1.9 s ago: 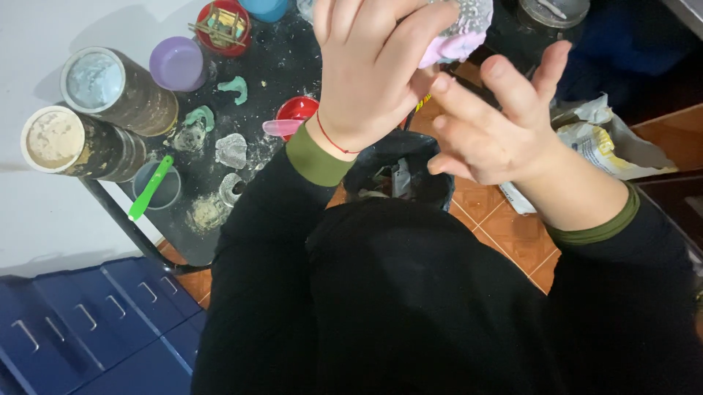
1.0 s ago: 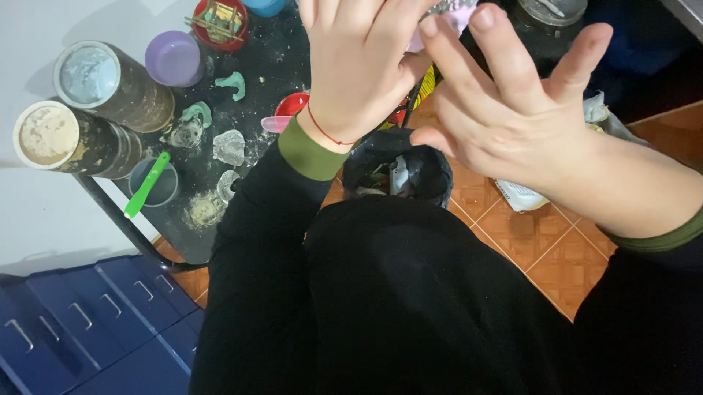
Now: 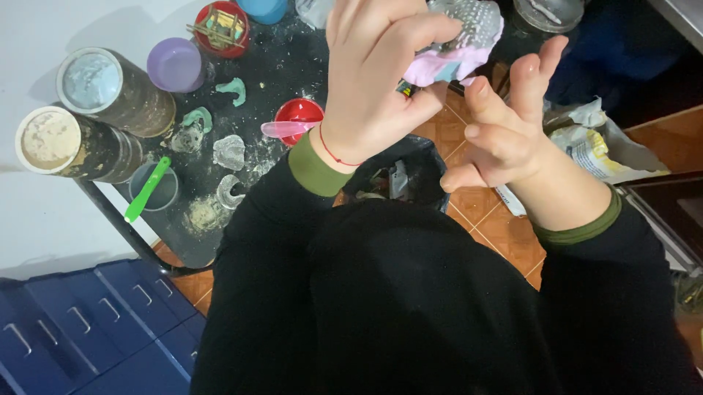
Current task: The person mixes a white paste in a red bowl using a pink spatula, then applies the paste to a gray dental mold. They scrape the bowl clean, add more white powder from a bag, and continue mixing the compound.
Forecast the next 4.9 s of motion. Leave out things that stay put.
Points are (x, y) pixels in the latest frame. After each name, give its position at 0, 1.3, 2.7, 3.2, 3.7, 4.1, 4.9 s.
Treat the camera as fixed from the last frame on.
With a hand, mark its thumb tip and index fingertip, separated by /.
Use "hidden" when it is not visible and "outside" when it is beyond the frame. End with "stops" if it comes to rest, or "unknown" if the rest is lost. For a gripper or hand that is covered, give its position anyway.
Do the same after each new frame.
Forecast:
metal dental impression tray with pink paste: (459, 42) (440, 64) (361, 65) (253, 43) (292, 51) (304, 53) (296, 56)
left hand: (442, 73)/(447, 31) (428, 86)/(415, 45) (375, 105)/(330, 34) (289, 58)/(242, 17) unknown
right hand: (451, 181)/(471, 121) (444, 109)/outside (448, 126)/(523, 48) (434, 115)/(479, 49) (397, 124)/(415, 84) (399, 130)/(413, 91) (395, 115)/(407, 78)

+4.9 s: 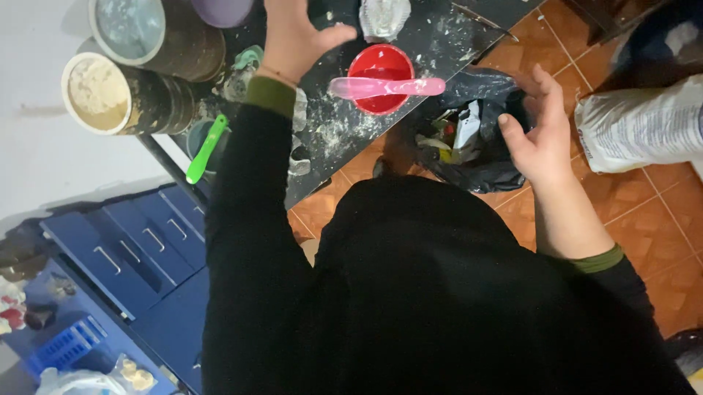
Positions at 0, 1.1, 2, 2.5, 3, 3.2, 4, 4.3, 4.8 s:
red mixing bowl: (380, 79) (380, 79) (380, 79) (380, 79) (401, 75) (408, 76) (403, 109) (403, 109) (412, 78)
pink spatula: (387, 87) (387, 87) (410, 95) (429, 73) (405, 86) (424, 84) (432, 120) (431, 92) (419, 91)
left hand: (349, 51)/outside (381, 139)/(363, 57) (398, 127)/(368, 64) (370, 129)/(315, 91) (412, 90)/(387, 49) (411, 91)/(390, 48) (310, 147)/(347, 82) (315, 190)/(356, 108) (421, 101)/(397, 50)
right hand: (503, 120)/(535, 74) (422, 142)/(415, 110) (440, 102)/(426, 82) (452, 106)/(449, 85) (440, 115)/(417, 82) (469, 120)/(446, 84) (462, 134)/(456, 124) (463, 104)/(451, 95) (431, 92)/(441, 103)

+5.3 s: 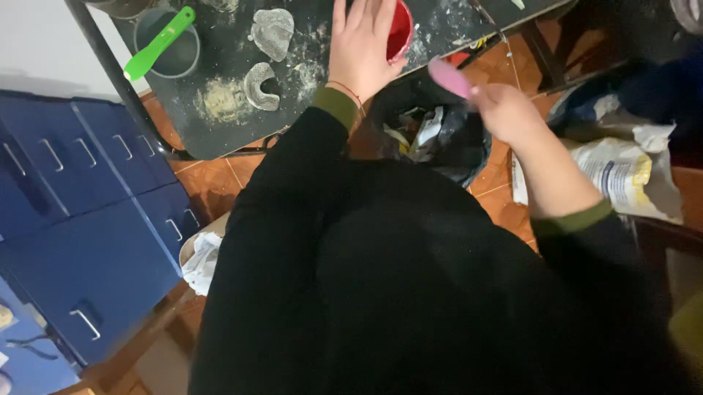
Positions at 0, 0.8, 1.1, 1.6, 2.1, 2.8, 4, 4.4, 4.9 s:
red mixing bowl: (397, 29) (395, 29) (387, 37) (394, 30) (465, 72) (519, 122) (594, 102) (589, 110) (585, 110)
pink spatula: (459, 83) (415, 54) (442, 62) (445, 23) (488, 70) (559, 134) (610, 119) (577, 143) (565, 141)
left hand: (403, 52)/outside (397, 51)/outside (403, 72)/outside (376, 69)/(358, 6) (427, 22)/(466, 24) (531, 100)/(562, 77) (591, 42)/(627, 56) (600, 50)/(632, 57) (603, 82)/(628, 57)
right hand: (472, 93)/(476, 104) (449, 89)/(434, 52) (459, 89)/(455, 59) (448, 18)/(434, 27) (504, 103)/(507, 78) (573, 177)/(580, 145) (595, 191)/(614, 152) (592, 188)/(610, 156) (583, 189)/(601, 149)

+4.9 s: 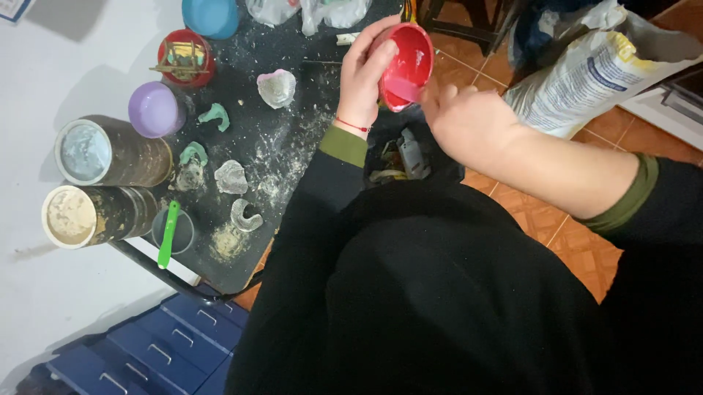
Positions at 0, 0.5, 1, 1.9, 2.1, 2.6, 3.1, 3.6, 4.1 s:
red mixing bowl: (404, 66) (404, 64) (378, 54) (358, 50) (357, 54) (372, 63) (372, 69) (344, 70) (319, 131)
pink spatula: (410, 92) (411, 92) (404, 79) (409, 101) (440, 72) (420, 79) (411, 54) (368, 131) (412, 120)
left hand: (392, 46)/(395, 21) (406, 49)/(402, 20) (372, 53)/(368, 18) (319, 51)/(320, 18) (318, 49)/(326, 22) (329, 51)/(350, 33) (371, 61)/(354, 36) (341, 74)/(316, 49) (279, 138)/(299, 114)
right hand: (453, 106)/(437, 76) (451, 106)/(437, 78) (423, 99)/(419, 83) (433, 114)/(420, 106) (458, 89)/(447, 78) (447, 89)/(431, 78) (449, 70)/(430, 42) (399, 139)/(384, 127) (433, 127)/(425, 118)

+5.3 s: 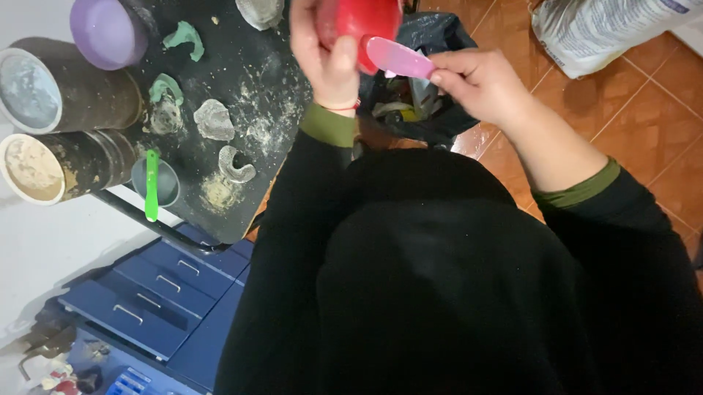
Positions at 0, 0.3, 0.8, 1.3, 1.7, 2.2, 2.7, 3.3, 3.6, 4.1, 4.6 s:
red mixing bowl: (361, 24) (275, 34) (292, 77) (324, 65) (378, 57) (384, 27) (301, 47) (316, 73) (318, 85) (384, 61) (385, 42)
pink spatula: (411, 63) (464, 43) (443, 59) (438, 44) (429, 60) (418, 42) (474, 46) (439, 54) (445, 47) (418, 60) (423, 29)
left hand: (346, 42)/outside (243, 58)/(228, 4) (253, 95)/(252, 49) (295, 75)/(291, 37) (346, 41)/(357, 19) (384, 33)/outside (271, 68)/(264, 24) (280, 98)/(276, 55) (285, 103)/(278, 63) (347, 47)/(361, 28) (383, 34)/(369, 6)
right hand: (434, 78)/(425, 63) (483, 58)/(474, 43) (465, 64)/(458, 54) (458, 60)/(451, 55) (448, 70)/(445, 77) (445, 50)/(443, 41) (489, 59)/(480, 52) (465, 58)/(459, 50) (463, 59)/(457, 50) (437, 68)/(439, 80) (459, 42)/(447, 25)

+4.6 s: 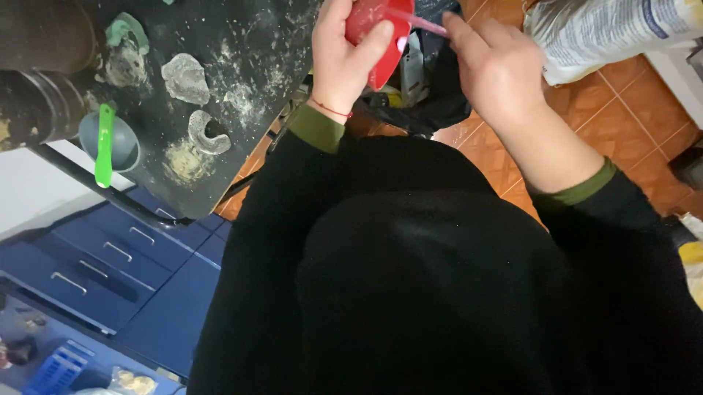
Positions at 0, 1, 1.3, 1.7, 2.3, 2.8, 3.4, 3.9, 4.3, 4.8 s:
red mixing bowl: (382, 33) (338, 73) (368, 87) (418, 88) (432, 76) (400, 109) (379, 126) (376, 128) (334, 96) (244, 59)
pink spatula: (425, 24) (427, 111) (424, 103) (431, 94) (440, 115) (460, 73) (442, 73) (448, 58) (391, 56) (276, 9)
left hand: (381, 23)/outside (302, 63)/(322, 36) (348, 65)/(361, 49) (401, 58)/(409, 59) (441, 61)/(430, 47) (393, 78)/(393, 82) (361, 106)/(366, 109) (355, 110)/(360, 107) (306, 108)/(301, 78) (240, 98)/(222, 66)
right hand: (461, 45)/(451, 25) (443, 135)/(441, 117) (429, 121)/(428, 108) (442, 116)/(444, 96) (455, 134)/(452, 115) (474, 94)/(474, 77) (448, 87)/(453, 90) (460, 72)/(460, 79) (399, 79)/(387, 88) (305, 10)/outside

